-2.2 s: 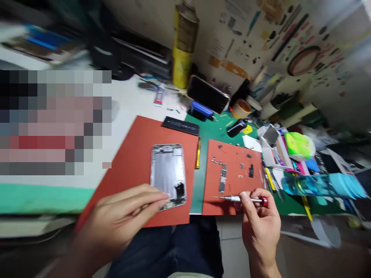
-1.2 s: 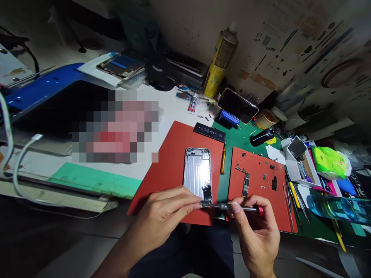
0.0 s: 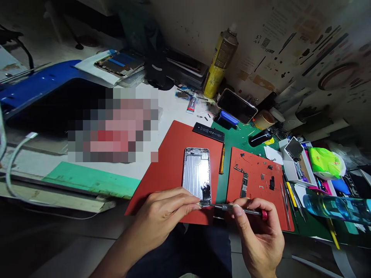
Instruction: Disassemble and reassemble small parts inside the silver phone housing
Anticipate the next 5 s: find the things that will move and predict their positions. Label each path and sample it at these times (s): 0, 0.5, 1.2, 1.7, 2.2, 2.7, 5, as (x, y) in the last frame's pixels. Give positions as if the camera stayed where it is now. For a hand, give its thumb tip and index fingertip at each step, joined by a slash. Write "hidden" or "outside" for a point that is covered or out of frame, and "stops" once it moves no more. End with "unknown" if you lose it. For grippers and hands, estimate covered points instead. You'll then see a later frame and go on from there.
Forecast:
silver precision screwdriver with red cap: (237, 209) (228, 214) (217, 214) (215, 212) (213, 212) (214, 212) (223, 183)
left hand: (196, 202)/(202, 206) (191, 194)/(193, 203) (193, 194)/(195, 202) (194, 196)/(196, 202) (193, 194)/(194, 201) (193, 192)/(193, 201) unknown
right hand: (236, 209)/(247, 210) (226, 216)/(230, 217) (220, 222)/(212, 220) (215, 213)/(209, 220) (212, 211)/(207, 219) (212, 210)/(208, 224) (242, 195)/(234, 193)

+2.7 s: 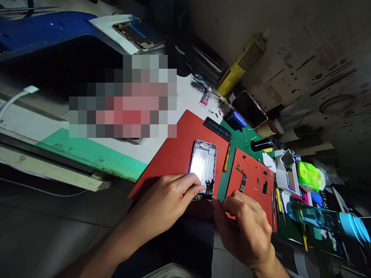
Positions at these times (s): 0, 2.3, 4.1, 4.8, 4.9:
silver precision screwdriver with red cap: (224, 205) (226, 180) stops
right hand: (221, 204)/(219, 216) (243, 194)/(236, 191) (263, 189)/(259, 188) (208, 197)/(199, 199) (208, 197)/(199, 200)

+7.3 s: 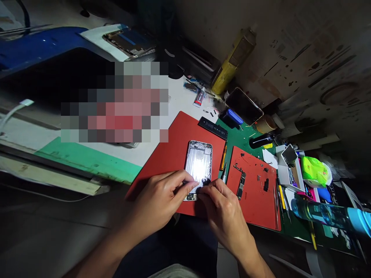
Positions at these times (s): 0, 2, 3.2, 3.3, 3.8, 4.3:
silver precision screwdriver with red cap: (223, 177) (284, 215) (231, 204) stops
left hand: (194, 182)/(192, 190) (186, 182)/(184, 182) (195, 193)/(194, 201) stops
right hand: (205, 194)/(197, 196) (287, 223)/(293, 219) (231, 205)/(243, 198) (230, 205)/(242, 198) (229, 206)/(243, 199) (228, 208)/(241, 201)

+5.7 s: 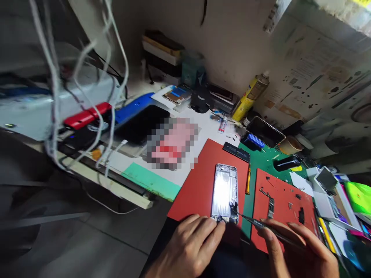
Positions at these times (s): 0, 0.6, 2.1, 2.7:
silver precision screwdriver with red cap: (270, 230) (259, 231) (250, 228) (244, 225)
left hand: (213, 234)/(225, 226) (216, 234)/(224, 229) (215, 246)/(224, 242) (216, 259)/(225, 256)
right hand: (261, 231)/(281, 225) (254, 231)/(268, 222) (244, 225)/(251, 217) (242, 221)/(241, 223)

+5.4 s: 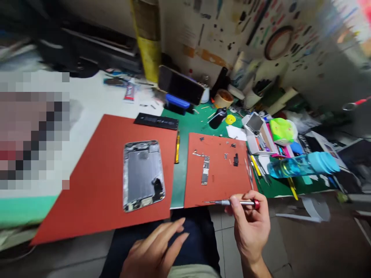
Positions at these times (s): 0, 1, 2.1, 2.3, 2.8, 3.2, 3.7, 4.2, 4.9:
silver precision screwdriver with red cap: (234, 202) (207, 219) (177, 208) (169, 205) (165, 205) (160, 205) (145, 208) (142, 214) (141, 213)
right hand: (234, 198)/(244, 198) (212, 220)/(220, 213) (180, 210)/(179, 201) (171, 207)/(168, 198) (167, 206)/(163, 198) (162, 207)/(155, 202) (143, 203)/(136, 209) (141, 208)/(132, 216) (140, 204)/(134, 219)

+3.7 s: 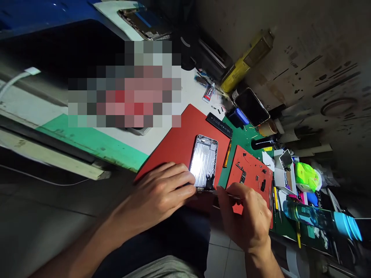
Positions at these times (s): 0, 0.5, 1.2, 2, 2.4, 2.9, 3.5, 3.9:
right hand: (223, 191)/(222, 194) (222, 194)/(221, 198) (223, 191)/(223, 202) (222, 189)/(225, 204) (221, 195)/(221, 204) stops

